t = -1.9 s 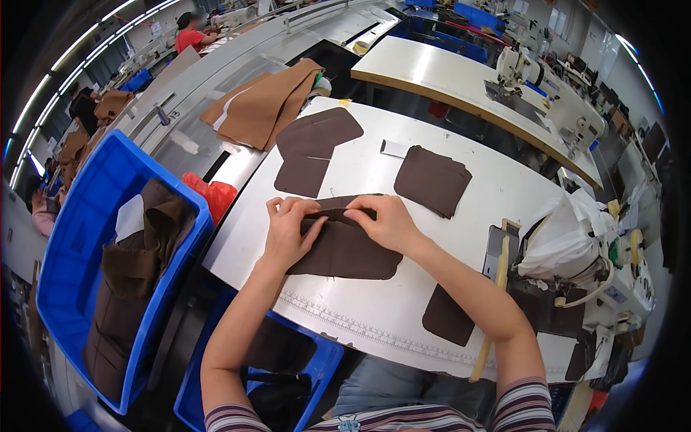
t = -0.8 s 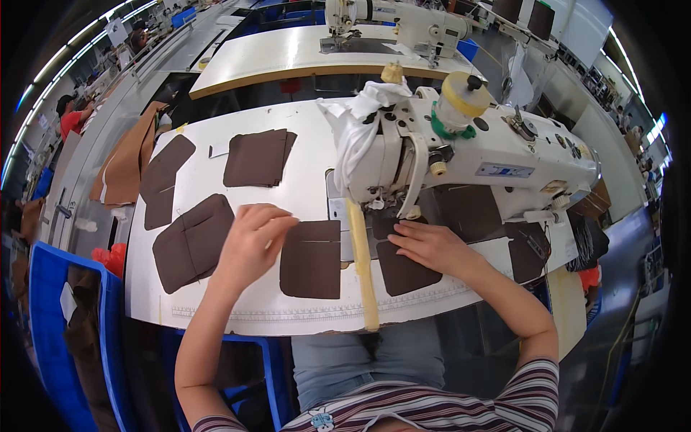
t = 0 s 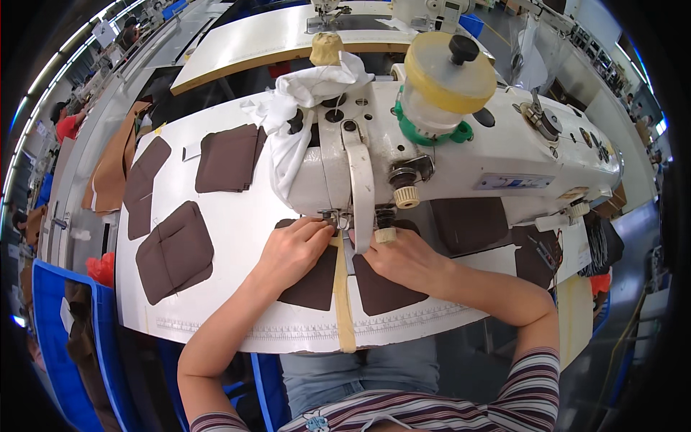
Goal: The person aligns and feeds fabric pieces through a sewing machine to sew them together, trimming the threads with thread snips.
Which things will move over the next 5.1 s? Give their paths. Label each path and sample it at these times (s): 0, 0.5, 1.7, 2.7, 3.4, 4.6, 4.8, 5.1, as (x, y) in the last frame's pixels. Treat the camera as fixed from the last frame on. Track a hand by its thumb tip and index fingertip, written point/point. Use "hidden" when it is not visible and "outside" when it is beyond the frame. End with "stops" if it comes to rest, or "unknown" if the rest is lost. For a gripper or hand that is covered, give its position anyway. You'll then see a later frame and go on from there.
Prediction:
brown slit fabric piece: (307, 267) (307, 274) (314, 276) (315, 274) (315, 268) (306, 252) (302, 243) (301, 235)
brown slit fabric piece: (389, 271) (384, 271) (383, 274) (384, 270) (384, 263) (382, 241) (380, 241) (383, 234)
left hand: (321, 240)/(327, 231) (323, 244)/(326, 235) (329, 245)/(340, 230) (329, 244)/(335, 235) (323, 246)/(338, 232) (303, 223)/(300, 210) (302, 200)/(308, 173) (294, 240)/(309, 217)
right hand: (375, 254)/(368, 245) (369, 240)/(356, 228) (366, 245)/(366, 243) (369, 247)/(367, 244) (366, 240)/(361, 236) (373, 265)/(360, 246) (374, 260)/(364, 242) (368, 249)/(364, 236)

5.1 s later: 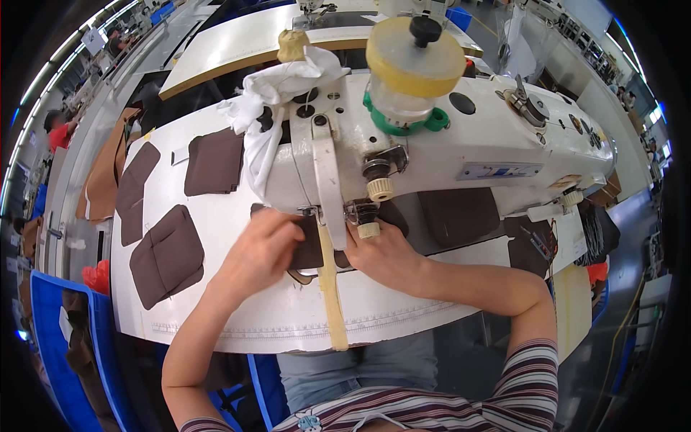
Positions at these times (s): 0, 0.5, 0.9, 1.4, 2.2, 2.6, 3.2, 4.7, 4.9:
brown slit fabric piece: (288, 234) (288, 228) (291, 238) (300, 241) (302, 235) (303, 234) (304, 236) (290, 195) (284, 191)
left hand: (282, 240)/(295, 216) (296, 249)/(310, 224) (303, 254)/(313, 232) (317, 254)/(329, 232) (316, 246)/(328, 225) (317, 264)/(327, 249) (325, 272)/(331, 262) (318, 241)/(319, 237) (313, 236)/(318, 229)
right hand: (357, 246)/(352, 232) (361, 249)/(347, 229) (362, 250)/(358, 242) (361, 249)/(355, 237) (362, 246)/(350, 225) (358, 270)/(352, 260) (359, 272)/(356, 266) (350, 232)/(342, 226) (352, 240)/(339, 230)

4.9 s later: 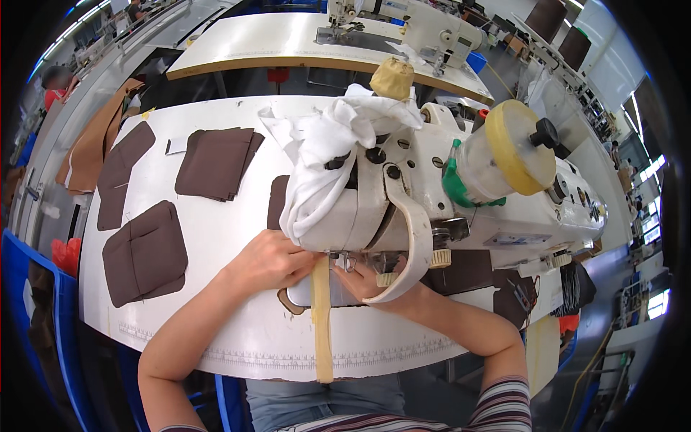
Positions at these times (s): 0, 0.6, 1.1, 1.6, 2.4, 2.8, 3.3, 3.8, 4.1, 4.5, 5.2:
brown slit fabric piece: (287, 207) hidden hidden (133, 255) (127, 258) stops
brown slit fabric piece: hidden hidden hidden hidden (215, 158) (218, 158) (232, 175) (280, 296) (284, 295) (295, 303) (296, 300)
brown slit fabric piece: hidden hidden (446, 256) (460, 258) (384, 326) (385, 311) (384, 308) (373, 303) stops
left hand: (310, 261)/(317, 254) (292, 245)/(296, 241) (265, 168)/(256, 145) (118, 222)/(102, 210) (230, 186)/(233, 171) (217, 184)/(235, 168) (240, 200)/(244, 193) (296, 277)/(305, 259) (307, 264)/(307, 259) (308, 272)/(323, 260) (309, 271)/(325, 256)
right hand: (350, 271)/(340, 259) (439, 375)/(439, 370) (460, 289)/(458, 268) (462, 286)/(464, 276) (382, 295)/(380, 283) (380, 287)/(376, 267) (377, 283)/(373, 270) (357, 272)/(347, 261) (347, 271)/(343, 262) (349, 273)/(352, 271) (351, 273)/(351, 269)

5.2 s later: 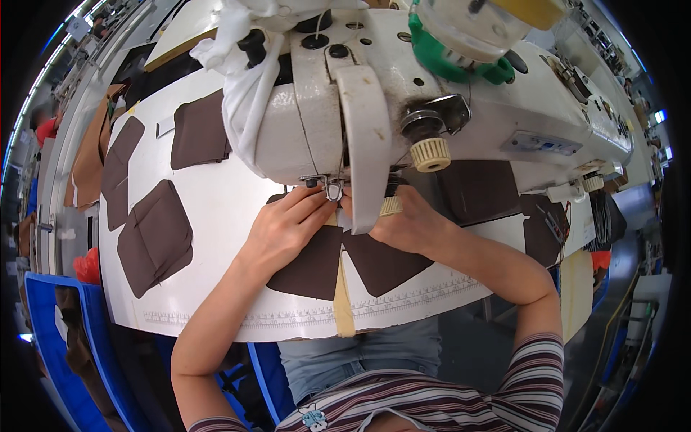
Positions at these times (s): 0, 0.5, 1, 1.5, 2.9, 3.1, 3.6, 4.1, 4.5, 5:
brown slit fabric piece: (306, 253) (305, 248) (303, 248) (305, 247) (291, 222) (294, 218) (282, 202) (299, 212) (300, 211) (303, 205)
brown slit fabric piece: (387, 249) (386, 246) (384, 242) (385, 240) (380, 213) (384, 207) stops
left hand: (315, 220)/(329, 200) (316, 214)/(329, 198) (315, 211)/(326, 200) (316, 218)/(330, 204) (287, 175)/(291, 154) (289, 168)/(291, 146) (283, 240)/(312, 202) (315, 233)/(331, 206) (319, 225)/(331, 201) (319, 229)/(337, 198)
right hand: (361, 215)/(360, 210) (362, 210)/(348, 196) (360, 216)/(360, 212) (362, 215)/(358, 210) (370, 237)/(354, 218) (372, 225)/(364, 208) (366, 216)/(361, 204) (368, 220)/(366, 214) (369, 220)/(368, 214) (369, 217)/(356, 201)

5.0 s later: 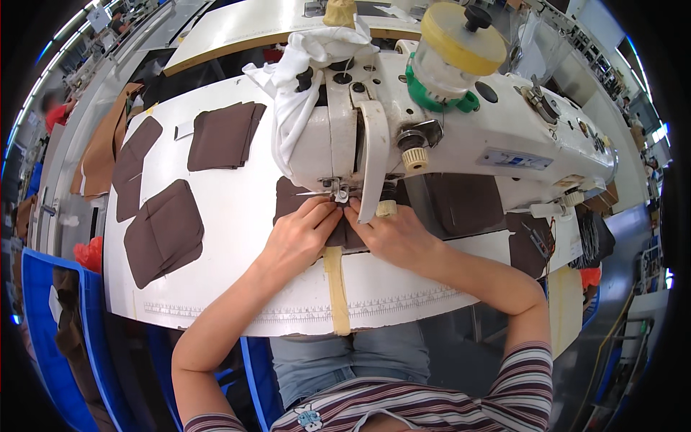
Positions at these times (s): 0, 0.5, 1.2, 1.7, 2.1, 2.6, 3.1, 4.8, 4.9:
brown slit fabric piece: (308, 214) (309, 214) (310, 214) (309, 212) (306, 190) (294, 170) hidden (145, 245) (145, 245)
brown slit fabric piece: (377, 216) (378, 215) (378, 214) (379, 215) (379, 201) hidden hidden (184, 226) (184, 226)
left hand: (320, 236)/(339, 209) (334, 250)/(337, 241) (332, 252)/(335, 228) (331, 252)/(334, 240) (324, 237)/(330, 230) (318, 217)/(326, 209) (306, 215)/(314, 205) (234, 160)/(233, 147) (232, 158)/(231, 147)
right hand: (367, 228)/(355, 213) (362, 255)/(358, 246) (361, 256)/(353, 247) (362, 252)/(356, 245) (360, 229)/(355, 226) (357, 227)/(351, 218) (447, 390)/(445, 379) (477, 232)/(471, 209) (477, 232)/(471, 209)

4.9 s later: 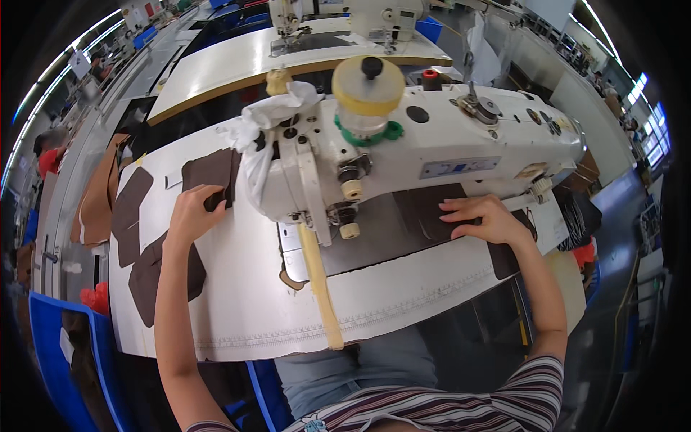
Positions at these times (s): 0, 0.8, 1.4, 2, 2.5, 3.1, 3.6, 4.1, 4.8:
brown slit fabric piece: (207, 179) (285, 270) (287, 273) (285, 268) (288, 268) (293, 277) stops
brown slit fabric piece: (434, 212) (372, 292) (375, 276) (365, 279) (359, 277) (367, 276) stops
left hand: (222, 202)/(220, 192) (306, 292)/(301, 278) (293, 255)/(300, 237) (293, 246)/(297, 228) (290, 239)/(295, 229) (303, 246)/(305, 238) (309, 252)/(313, 243) (309, 252)/(316, 238) (308, 246)/(314, 234)
right hand: (455, 238)/(446, 218) (375, 296)/(373, 283) (363, 254)/(342, 240) (340, 245)/(329, 237) (334, 250)/(324, 241) (343, 248)/(333, 242) (342, 247)/(330, 240) (341, 248)/(340, 245) (340, 248)/(335, 243)

